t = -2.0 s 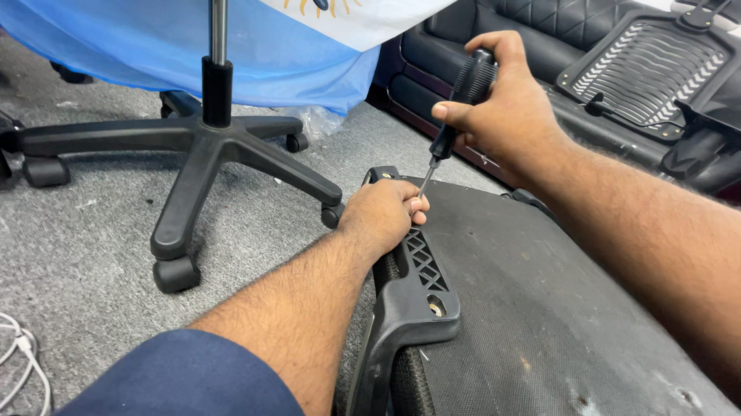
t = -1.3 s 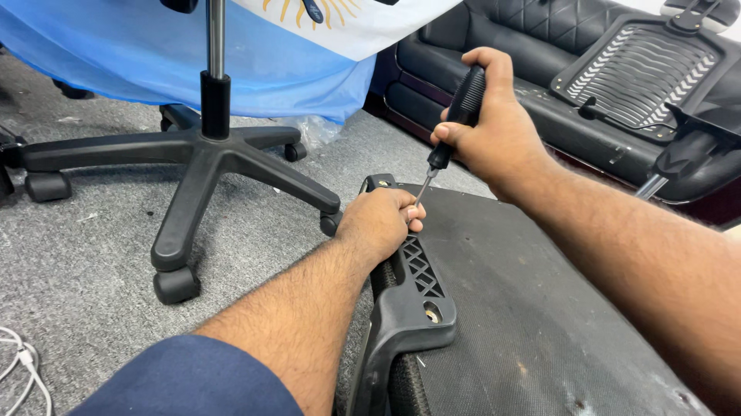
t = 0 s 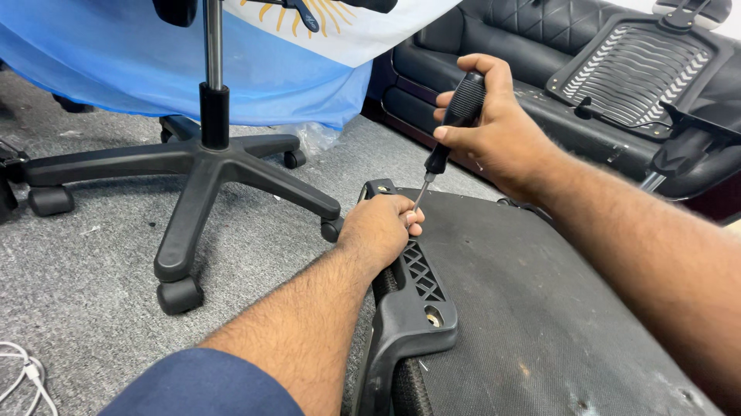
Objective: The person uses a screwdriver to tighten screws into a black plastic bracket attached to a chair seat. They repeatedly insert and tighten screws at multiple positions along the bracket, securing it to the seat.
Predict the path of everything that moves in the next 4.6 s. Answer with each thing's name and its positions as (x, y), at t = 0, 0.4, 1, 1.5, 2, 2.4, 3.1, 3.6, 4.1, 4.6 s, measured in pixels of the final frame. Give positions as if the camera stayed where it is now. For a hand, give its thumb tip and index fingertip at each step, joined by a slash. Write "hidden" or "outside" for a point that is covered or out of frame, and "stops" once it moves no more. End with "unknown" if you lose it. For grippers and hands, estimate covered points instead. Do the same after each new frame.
right hand: (437, 136)/(458, 58) (434, 138)/(452, 65) (437, 140)/(441, 61) (425, 138)/(452, 71) (450, 108)/(439, 70) (457, 116)/(437, 92) (440, 113)/(446, 88) (437, 104)/(441, 74) (431, 108)/(442, 66) (439, 120)/(437, 72)

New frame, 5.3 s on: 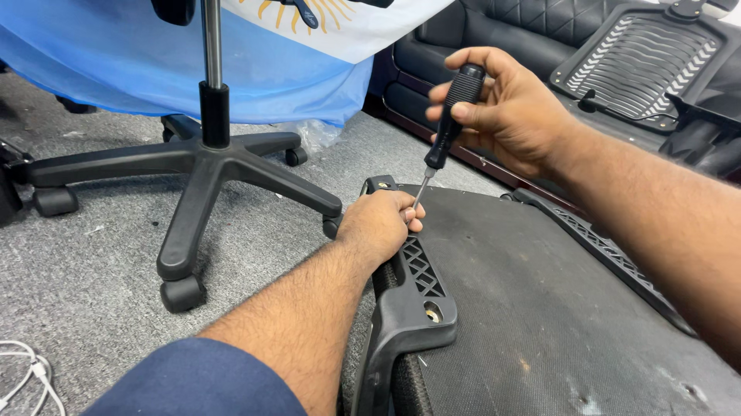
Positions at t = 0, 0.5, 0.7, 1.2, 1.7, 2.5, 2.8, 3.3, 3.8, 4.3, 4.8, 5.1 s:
black-handled screwdriver: (445, 140) (450, 141) (441, 140) (439, 139) (440, 140) (506, 162) (606, 201) outside outside outside outside outside
left hand: (408, 208)/(418, 218) (408, 209)/(417, 216) (407, 209)/(418, 218) (407, 209)/(417, 218) (406, 209)/(416, 217) (444, 208)/(446, 205) (537, 249)/(529, 243) (739, 334)/(699, 304) (723, 362)/(709, 359) outside outside outside
right hand: (452, 106)/(450, 60) (448, 111)/(468, 71) (446, 105)/(452, 59) (442, 118)/(446, 58) (441, 123)/(448, 62) (512, 156)/(563, 92) (608, 198)/(676, 131) outside outside outside outside outside

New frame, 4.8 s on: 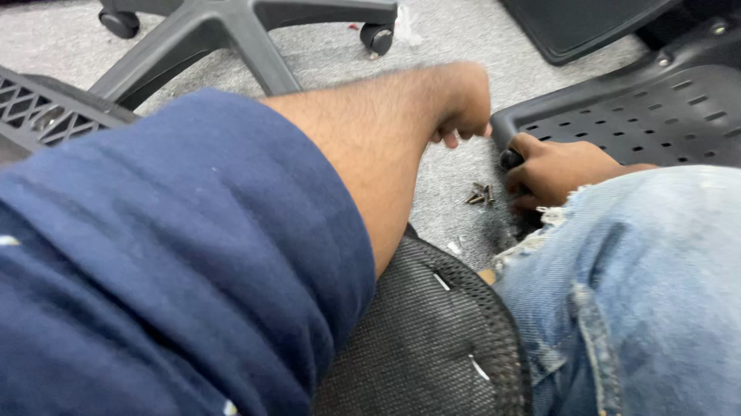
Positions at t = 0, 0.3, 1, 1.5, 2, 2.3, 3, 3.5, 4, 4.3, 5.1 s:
black-handled screwdriver: (512, 158) (502, 163) (456, 162) outside outside outside hidden outside outside outside outside
long brass screw: hidden hidden hidden (375, 72) outside outside hidden hidden outside outside outside
left hand: (484, 133)/(467, 137) (500, 115)/(480, 121) (433, 62)/(422, 80) outside unknown
right hand: (520, 214)/(513, 197) (511, 219)/(500, 194) (469, 204)/(472, 199) (382, 64)/(385, 56) outside outside unknown

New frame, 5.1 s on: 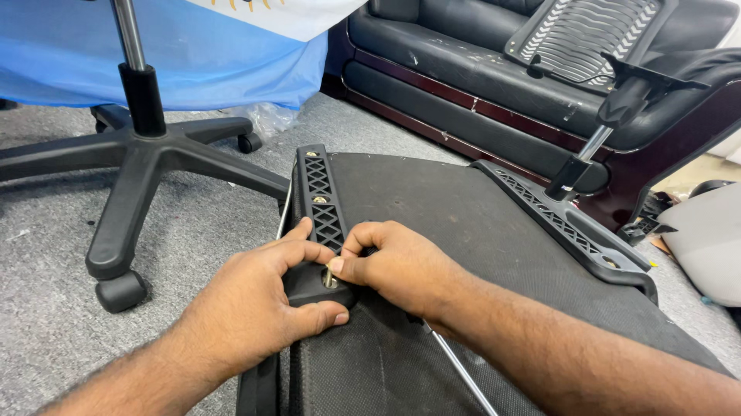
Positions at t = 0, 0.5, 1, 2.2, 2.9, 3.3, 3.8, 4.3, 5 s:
black-handled screwdriver: (431, 329) (457, 353) (434, 315) (457, 338) (466, 343) (456, 349) (448, 354) (453, 360) (458, 362)
long brass screw: (329, 277) (345, 282) (367, 265) (436, 269) (443, 274) (424, 278) (415, 282) (433, 295) (429, 284)
black plastic armrest with lattice bracket: (308, 277) (320, 277) (328, 290) (318, 295) (317, 296) (318, 299) (329, 290) (318, 298) (322, 303)
left hand: (342, 320)/(330, 271) (364, 308)/(333, 248) (362, 326)/(316, 289) (319, 351)/(330, 299) (293, 343)/(329, 314) (305, 337)/(336, 324) (318, 342)/(338, 320) (305, 366)/(326, 335) (288, 266)/(350, 311)
right hand: (335, 269)/(347, 279) (348, 284)/(346, 285) (373, 258)/(367, 263) (454, 257)/(431, 254) (469, 266)/(443, 263) (450, 269)/(421, 268) (437, 278)/(416, 271) (451, 297)/(438, 284) (457, 285)/(433, 274)

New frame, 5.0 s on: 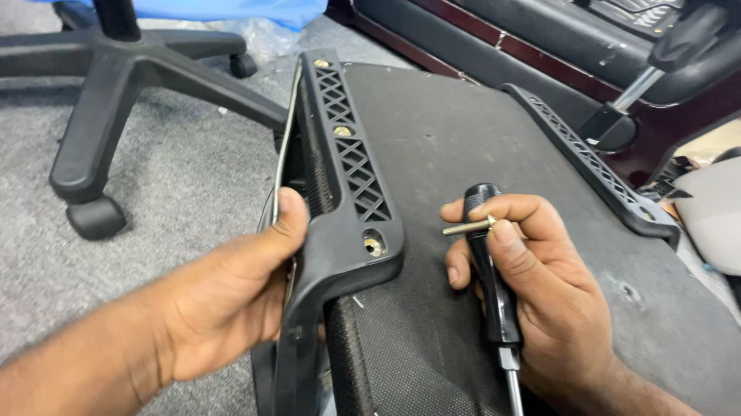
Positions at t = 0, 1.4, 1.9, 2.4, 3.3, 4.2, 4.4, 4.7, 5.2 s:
black-handled screwdriver: (501, 318) (485, 10) (409, 15) (400, 13) (406, 19) (397, 18) (402, 14) (406, 21) (409, 22)
black plastic armrest with lattice bracket: (343, 240) (361, 229) stops
left hand: (300, 193)/(369, 254) (432, 105)/(436, 89) (378, 113)/(383, 109) (373, 118)/(379, 110) (378, 126)/(379, 117) (374, 123)/(376, 117) (375, 127)/(376, 123) stops
right hand: (507, 229)/(475, 215) outside outside outside outside outside outside outside outside

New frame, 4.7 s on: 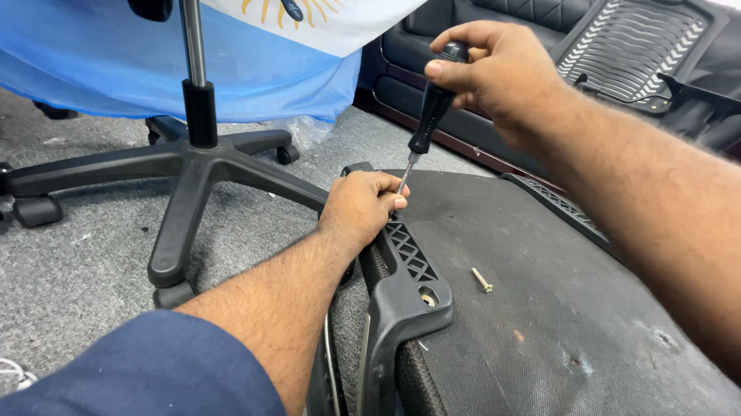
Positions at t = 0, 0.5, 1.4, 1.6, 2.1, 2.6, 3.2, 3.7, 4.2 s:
black-handled screwdriver: (426, 127) (429, 130) (428, 131) (422, 132) (420, 133) (426, 132) (418, 98) (399, 97) (398, 100)
left hand: (404, 204)/(403, 195) (405, 205)/(405, 196) (405, 202)/(405, 190) (400, 203)/(401, 195) (403, 206)/(400, 198) (402, 205)/(401, 196) (403, 140)/(406, 138) (389, 125)/(392, 122) (391, 130)/(394, 129)
right hand: (431, 73)/(430, 49) (457, 78)/(440, 39) (453, 78)/(442, 40) (438, 76)/(440, 49) (440, 71)/(436, 34) (441, 77)/(442, 46) (442, 47)/(435, 16) (430, 44)/(423, 49) (431, 51)/(421, 58)

